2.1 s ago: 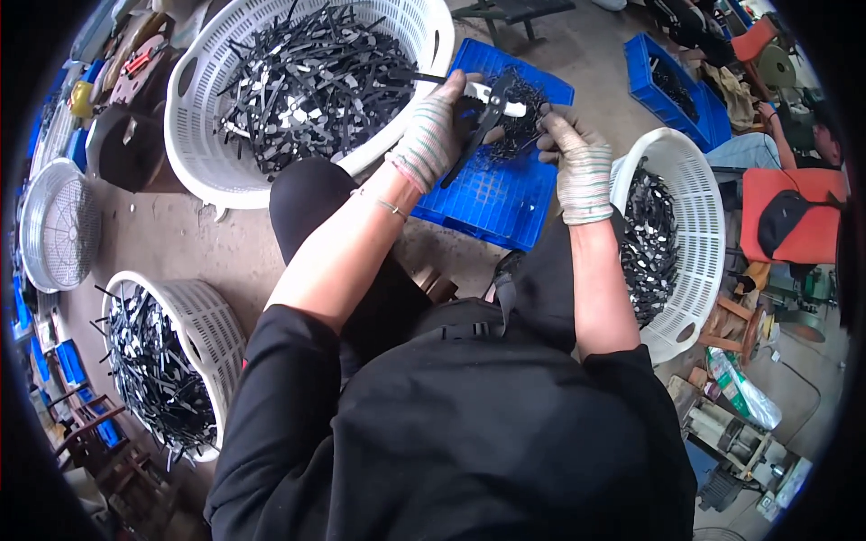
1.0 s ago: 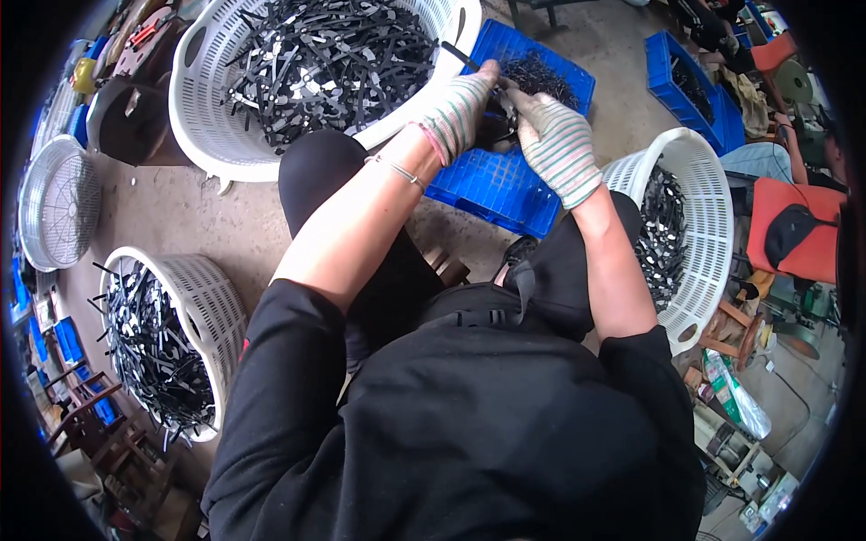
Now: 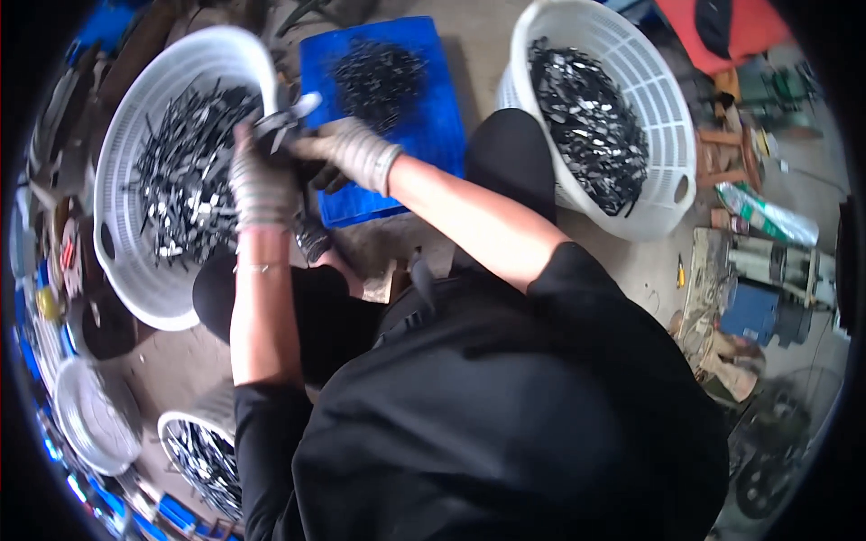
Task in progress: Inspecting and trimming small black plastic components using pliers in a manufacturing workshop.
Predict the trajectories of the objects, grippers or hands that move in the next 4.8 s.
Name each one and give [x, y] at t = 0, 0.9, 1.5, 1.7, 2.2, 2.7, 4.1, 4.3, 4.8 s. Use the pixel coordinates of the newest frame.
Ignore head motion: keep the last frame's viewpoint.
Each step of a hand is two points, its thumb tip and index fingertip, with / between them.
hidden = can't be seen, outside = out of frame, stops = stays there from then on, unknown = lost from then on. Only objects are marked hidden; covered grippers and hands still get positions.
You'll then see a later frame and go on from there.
black metal pruning shears: hidden [606, 111] [327, 87] [337, 83] [332, 71] [291, 90] [290, 95] [296, 89] [305, 90]
left hand: [249, 133]/[268, 115] [296, 88]/[312, 86] [334, 98]/[351, 96] [348, 94]/[363, 94] [322, 94]/[354, 98] [304, 82]/[271, 67] [253, 94]/[279, 86] [259, 87]/[288, 81] [259, 87]/[299, 79]
right hand: [292, 147]/[299, 159] [609, 115]/[601, 120] [368, 97]/[363, 119] [378, 90]/[375, 118] [397, 90]/[397, 112] [320, 104]/[328, 129] [419, 80]/[428, 80] [415, 90]/[425, 84] [409, 90]/[409, 84]

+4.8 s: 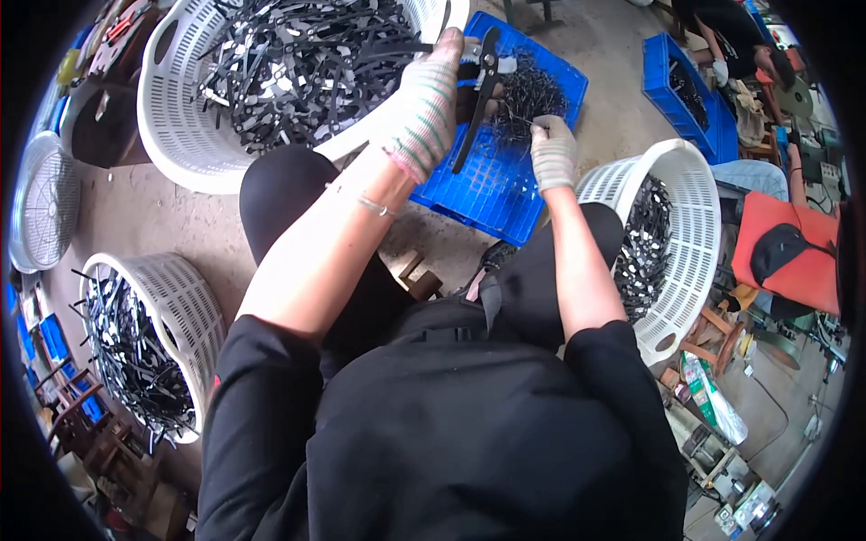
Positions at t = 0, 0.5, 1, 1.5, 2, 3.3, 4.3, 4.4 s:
black metal pruning shears: [484, 68] [490, 74] [524, 88] [524, 95] [501, 120] hidden hidden hidden
small wire spring: [529, 123] [543, 122] [549, 106] [542, 102] hidden hidden hidden hidden
left hand: [451, 29]/[482, 51] [448, 39]/[476, 52] [466, 46]/[510, 64] [473, 52]/[512, 75] [485, 68]/[506, 98] [432, 40]/[433, 55] [501, 77]/[496, 85] [504, 78]/[500, 87]
right hand: [534, 123]/[536, 118] [557, 114]/[554, 114] [572, 100]/[566, 100] [557, 102]/[552, 103] [531, 121]/[517, 98] [639, 222]/[635, 219] [649, 214]/[646, 215] [661, 223]/[658, 225]

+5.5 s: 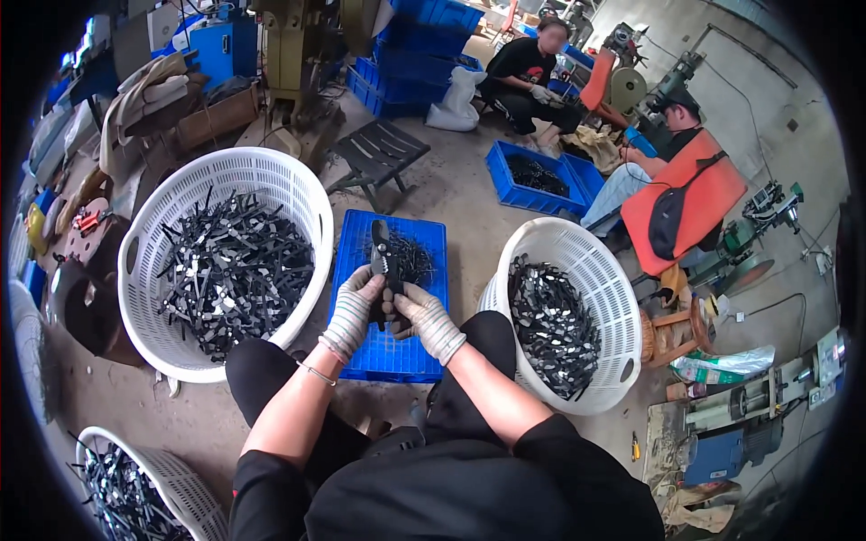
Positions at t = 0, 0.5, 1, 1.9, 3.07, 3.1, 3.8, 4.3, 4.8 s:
black metal pruning shears: [386, 264] [382, 263] [404, 232] [350, 255] [305, 244] [305, 245] [328, 247] [341, 253] [355, 261]
small wire spring: hidden hidden hidden hidden hidden hidden hidden [408, 246] [386, 265]
left hand: [379, 275]/[383, 273] [374, 277]/[378, 279] [332, 244]/[360, 243] [333, 243]/[345, 239] [287, 242]/[299, 237] [286, 242]/[298, 237] [304, 243]/[319, 239] [320, 247]/[334, 245] [350, 249]/[352, 251]
right hand: [396, 295]/[387, 294] [408, 293]/[394, 290] [435, 265]/[415, 264] [386, 308]/[384, 313] [427, 236]/[433, 238] [423, 235]/[432, 238] [421, 235]/[428, 239] [414, 230]/[410, 238] [406, 236]/[395, 246]

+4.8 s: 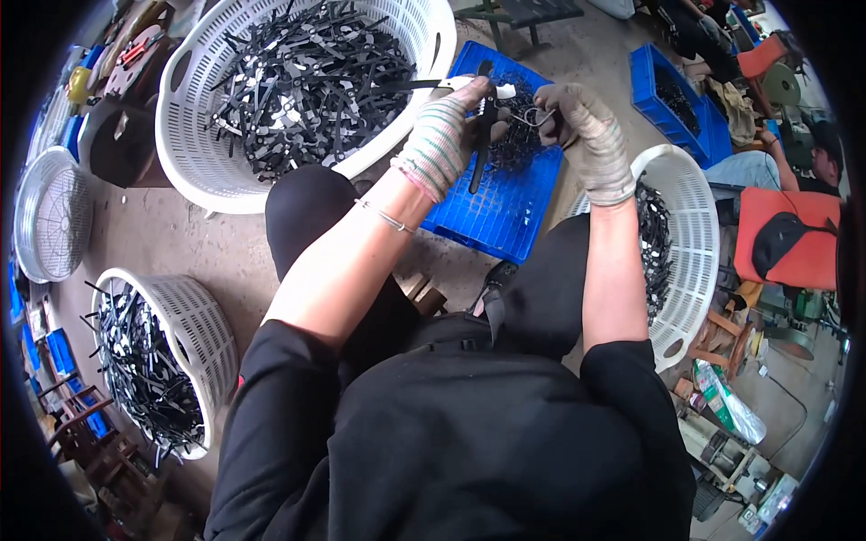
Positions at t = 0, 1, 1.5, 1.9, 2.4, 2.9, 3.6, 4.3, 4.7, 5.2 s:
black metal pruning shears: [483, 97] [501, 118] [490, 126] [479, 136] [473, 137] hidden hidden hidden hidden hidden
black metal pruning shears: hidden hidden hidden hidden hidden hidden hidden [585, 157] [538, 132] [575, 99]
left hand: [483, 81]/[481, 84] [470, 85]/[498, 106] [473, 95]/[488, 109] [478, 106]/[491, 126] [474, 107]/[484, 125] [347, 65]/[362, 79] [463, 92]/[464, 97] [565, 189]/[564, 181] [528, 139]/[527, 146] [496, 74]/[522, 90]
right hand: [573, 95]/[550, 100] [538, 112]/[529, 101] [513, 122]/[513, 106] [496, 138]/[493, 124] [485, 146]/[482, 134] [654, 184]/[651, 177] [591, 246]/[596, 252] [587, 159]/[584, 149] [544, 159]/[526, 162] [588, 129]/[556, 128]

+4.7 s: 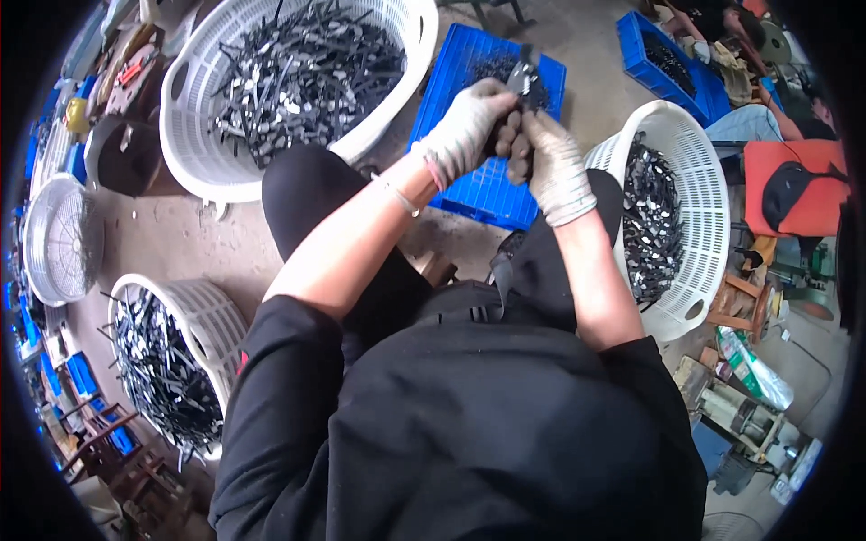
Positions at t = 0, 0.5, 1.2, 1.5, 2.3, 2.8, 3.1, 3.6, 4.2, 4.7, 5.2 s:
black metal pruning shears: [522, 87] [553, 51] [445, 66] [439, 55] [450, 55] [454, 71] [477, 94] [482, 93] [487, 90] [493, 91] [479, 108]
small wire spring: hidden hidden hidden hidden hidden [524, 117] [517, 106] [509, 110] [507, 108] [518, 101] hidden
left hand: [513, 94]/[514, 101] [469, 32]/[499, 46] [410, 13]/[426, 12] [420, 14]/[433, 11] [434, 36]/[454, 38] [438, 48]/[455, 56] [461, 62]/[472, 75] [474, 56]/[484, 72] [464, 62]/[486, 75] [460, 60]/[486, 75] [463, 74]/[482, 86]
right hand: [532, 110]/[516, 116] [570, 77]/[540, 82] [486, 158]/[488, 165] [484, 154]/[487, 160] [499, 162]/[504, 167] [530, 119]/[527, 118] [540, 95]/[535, 98] [523, 119]/[522, 107] [519, 102]/[518, 102] [528, 101]/[530, 86] [505, 103]/[492, 81]

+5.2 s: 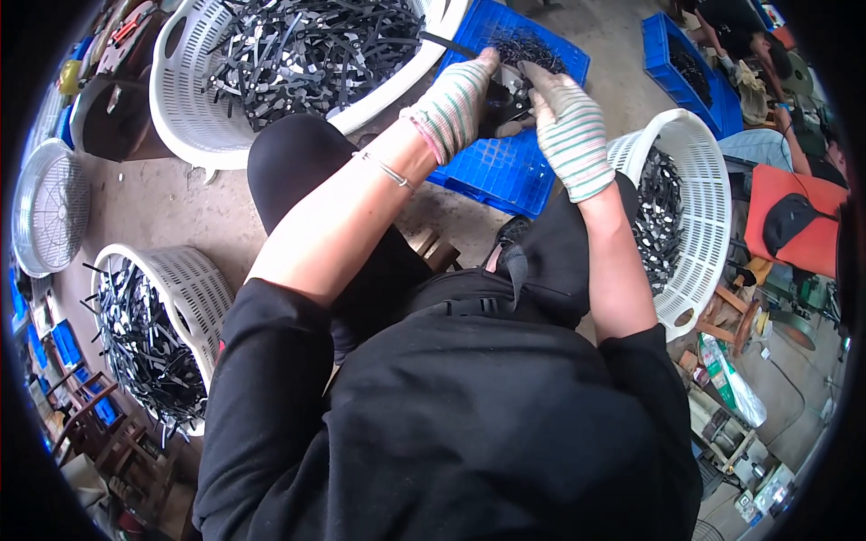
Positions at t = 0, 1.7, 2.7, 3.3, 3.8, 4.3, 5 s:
black metal pruning shears: hidden hidden [687, 157] [546, 43] hidden hidden [468, 33]
left hand: [497, 50]/[514, 66] [422, 15]/[425, 29] [559, 89]/[554, 97] [514, 59]/[523, 72] [483, 14]/[469, 4] outside [446, 14]/[469, 26]
right hand: [539, 89]/[528, 63] [617, 221]/[613, 219] [668, 185]/[664, 188] [581, 111]/[561, 116] [551, 43]/[513, 66] [487, 117]/[487, 120] [563, 86]/[558, 76]

